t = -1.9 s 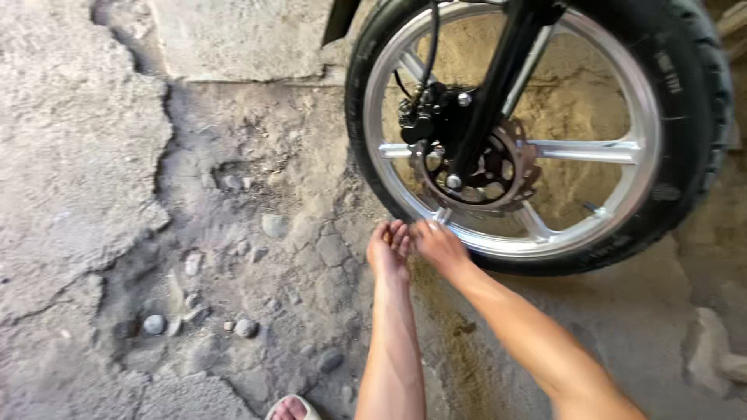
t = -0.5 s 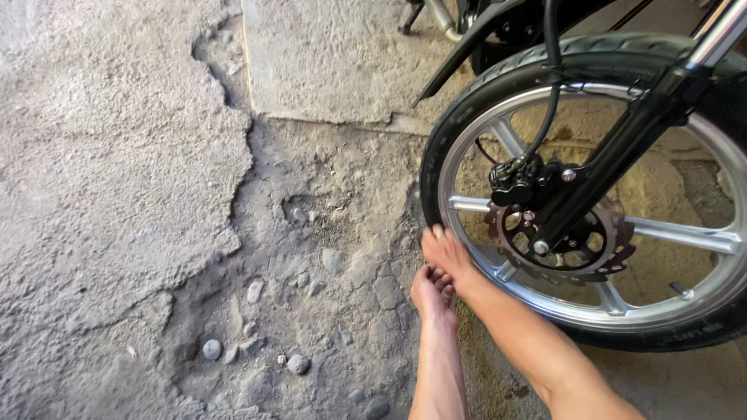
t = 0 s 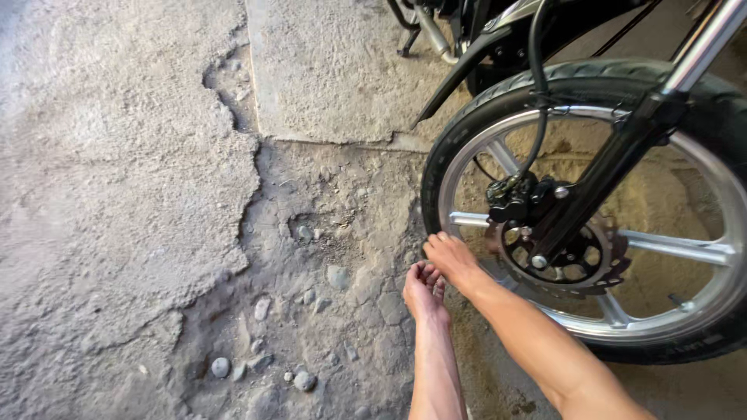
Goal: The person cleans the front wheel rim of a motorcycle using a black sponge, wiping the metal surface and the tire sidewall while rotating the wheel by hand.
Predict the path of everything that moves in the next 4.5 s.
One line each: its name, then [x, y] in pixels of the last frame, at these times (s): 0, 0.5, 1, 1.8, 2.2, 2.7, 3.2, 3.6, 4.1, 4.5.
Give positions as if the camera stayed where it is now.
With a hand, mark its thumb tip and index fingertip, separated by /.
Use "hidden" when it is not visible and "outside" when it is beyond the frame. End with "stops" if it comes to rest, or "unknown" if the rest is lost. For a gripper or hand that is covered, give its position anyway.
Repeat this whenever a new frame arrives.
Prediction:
black sponge: hidden hidden hidden hidden hidden hidden [689, 366] [648, 378] [515, 274] hidden
left hand: [414, 266]/[424, 263] [421, 260]/[430, 257] [418, 264]/[426, 261] [633, 343]/[639, 343] [644, 316]/[642, 313] [583, 327]/[590, 320] [636, 353]/[636, 338] [639, 366]/[620, 341] [508, 257]/[478, 256] [524, 255]/[505, 242]
right hand: [430, 241]/[429, 238] [454, 117]/[453, 107] [485, 313]/[473, 295] outside outside [684, 364]/[684, 342] [726, 367]/[692, 347] [673, 363]/[633, 359] [676, 382]/[649, 380] [681, 405]/[664, 399]

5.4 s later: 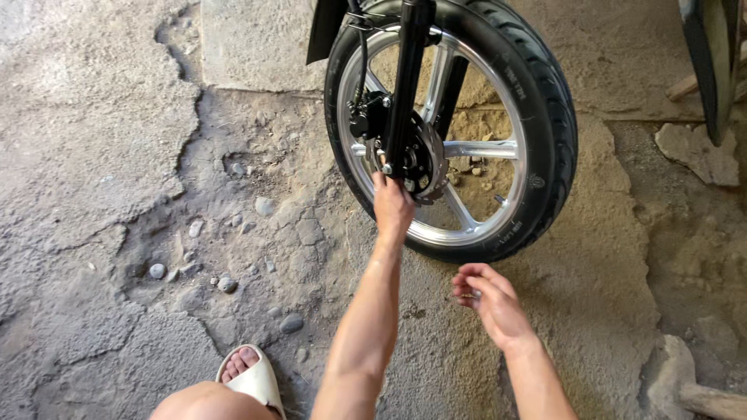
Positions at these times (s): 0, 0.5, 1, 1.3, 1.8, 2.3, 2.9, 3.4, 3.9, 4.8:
black sponge: hidden [361, 208] [440, 230] [417, 224] [410, 229] [460, 257] [402, 239] [406, 225] [395, 222] [375, 218]
left hand: [399, 183]/[391, 164] [356, 201]/[341, 186] [434, 238]/[435, 223] [421, 231]/[420, 217] [417, 240]/[413, 222] [448, 246]/[452, 242] [396, 236]/[405, 238] [362, 193]/[366, 195] [357, 174]/[357, 187] [335, 153]/[331, 159]
right hand: [472, 280]/[465, 275] [448, 267]/[442, 263] [462, 269]/[457, 263] [464, 274]/[460, 267] [477, 285]/[476, 274] [464, 275]/[456, 277] [412, 239]/[407, 234] [399, 220]/[406, 213] [407, 232]/[409, 237] [378, 223]/[389, 221]

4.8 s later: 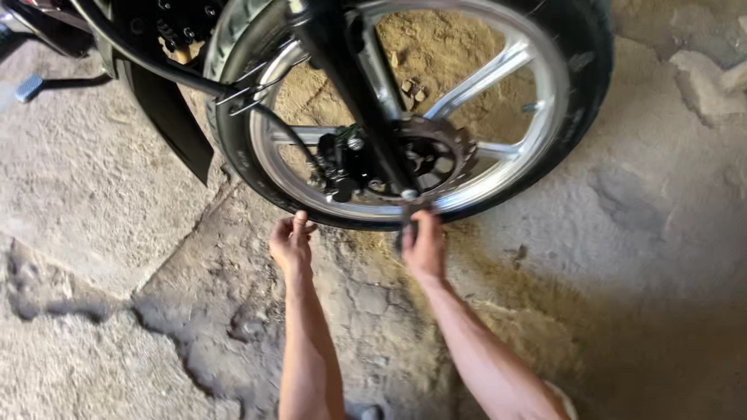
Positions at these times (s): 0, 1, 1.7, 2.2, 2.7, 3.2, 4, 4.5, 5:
black sponge: [410, 222] [326, 215] [418, 221] [461, 171] [420, 214] [364, 207] [439, 207] [497, 225] [505, 230]
left hand: [300, 208]/[301, 216] [304, 210]/[299, 214] [304, 212]/[299, 214] [299, 207]/[292, 210] [302, 208]/[297, 210] [307, 204]/[298, 206] [366, 207]/[366, 211] [421, 202]/[424, 204] [421, 196]/[423, 201]
right hand: [417, 222]/[425, 210] [338, 226]/[347, 206] [416, 223]/[427, 202] [454, 198]/[472, 190] [414, 236]/[418, 215] [362, 220]/[371, 214] [448, 220]/[451, 201] [508, 230]/[502, 220] [514, 231]/[506, 218]

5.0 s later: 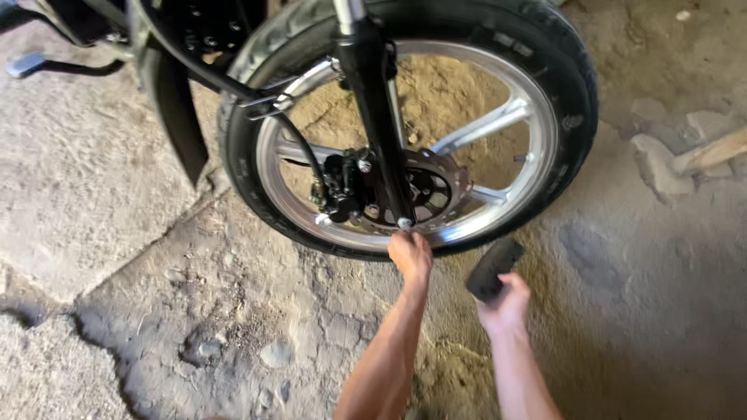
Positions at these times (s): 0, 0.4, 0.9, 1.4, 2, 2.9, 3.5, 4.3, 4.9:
black sponge: [494, 270] [498, 246] [607, 107] [479, 244] [497, 239] [451, 232] [427, 227] [405, 243] [374, 227]
motorcycle front wheel with silver rim and black tire: [406, 134] [414, 141] [409, 129] [399, 127] [382, 152] stops
left hand: [414, 229]/[416, 235] [416, 239]/[416, 237] [483, 186]/[479, 181] [420, 240]/[427, 235] [374, 252]/[385, 249] [306, 251]/[310, 249] [308, 241]/[309, 242] [311, 245]/[311, 248] [316, 238]/[319, 240]
right hand: [502, 271]/[495, 258] [519, 242]/[503, 222] [607, 119]/[644, 108] [498, 255]/[483, 235] [509, 243]/[494, 227] [462, 251]/[464, 241] [427, 223]/[432, 215] [407, 228]/[399, 222] [394, 231]/[401, 238]

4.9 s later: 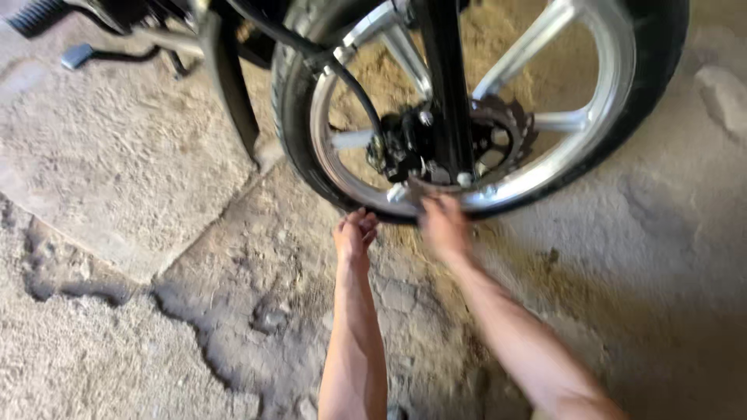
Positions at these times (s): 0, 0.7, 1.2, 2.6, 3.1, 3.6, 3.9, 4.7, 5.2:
black sponge: [420, 194] [525, 205] [475, 219] [471, 228] [399, 203] [390, 204] [425, 174] [403, 193] [428, 179]
left hand: [360, 210]/[363, 211] [349, 210]/[353, 208] [329, 220]/[328, 211] [334, 212]/[331, 200] [342, 219]/[338, 208] [346, 210]/[341, 203] [339, 205]/[335, 199] [341, 213]/[340, 206] [343, 211]/[343, 202]
right hand: [442, 196]/[448, 203] [453, 219]/[451, 224] [457, 197]/[458, 198] [468, 230]/[482, 212] [411, 193]/[416, 181] [415, 190]/[428, 168] [437, 202]/[439, 179] [414, 189]/[425, 162] [425, 191]/[437, 176]

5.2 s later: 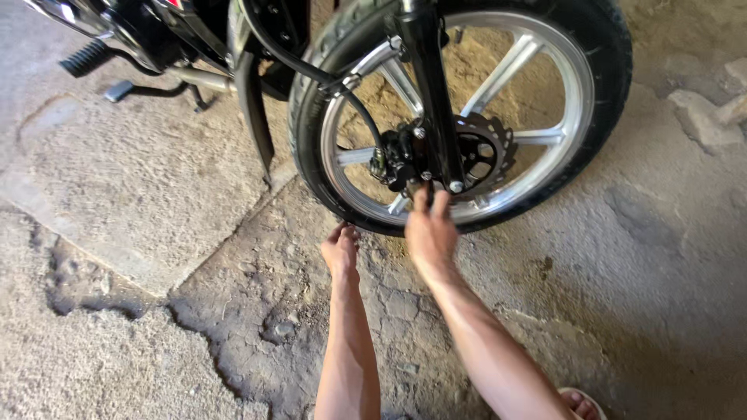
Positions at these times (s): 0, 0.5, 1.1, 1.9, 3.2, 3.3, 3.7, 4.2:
black sponge: [425, 196] [490, 217] [527, 232] [651, 114] [438, 239] [454, 224] [449, 224] [454, 230]
motorcycle front wheel with silver rim and black tire: [458, 113] [458, 113] [472, 116] [480, 89] [464, 113] stops
left hand: [348, 228]/[348, 221] [338, 223]/[337, 222] [486, 210]/[474, 201] [572, 122]/[546, 95] [352, 228]/[359, 225] [349, 229]/[357, 226] [347, 230]/[346, 223] [366, 238]/[370, 237]
right hand: [422, 207]/[433, 193] [482, 233]/[491, 230] [546, 233]/[534, 225] [652, 127]/[685, 116] [480, 228]/[487, 217] [468, 227]/[479, 213] [455, 212]/[454, 210] [457, 227]/[450, 218]

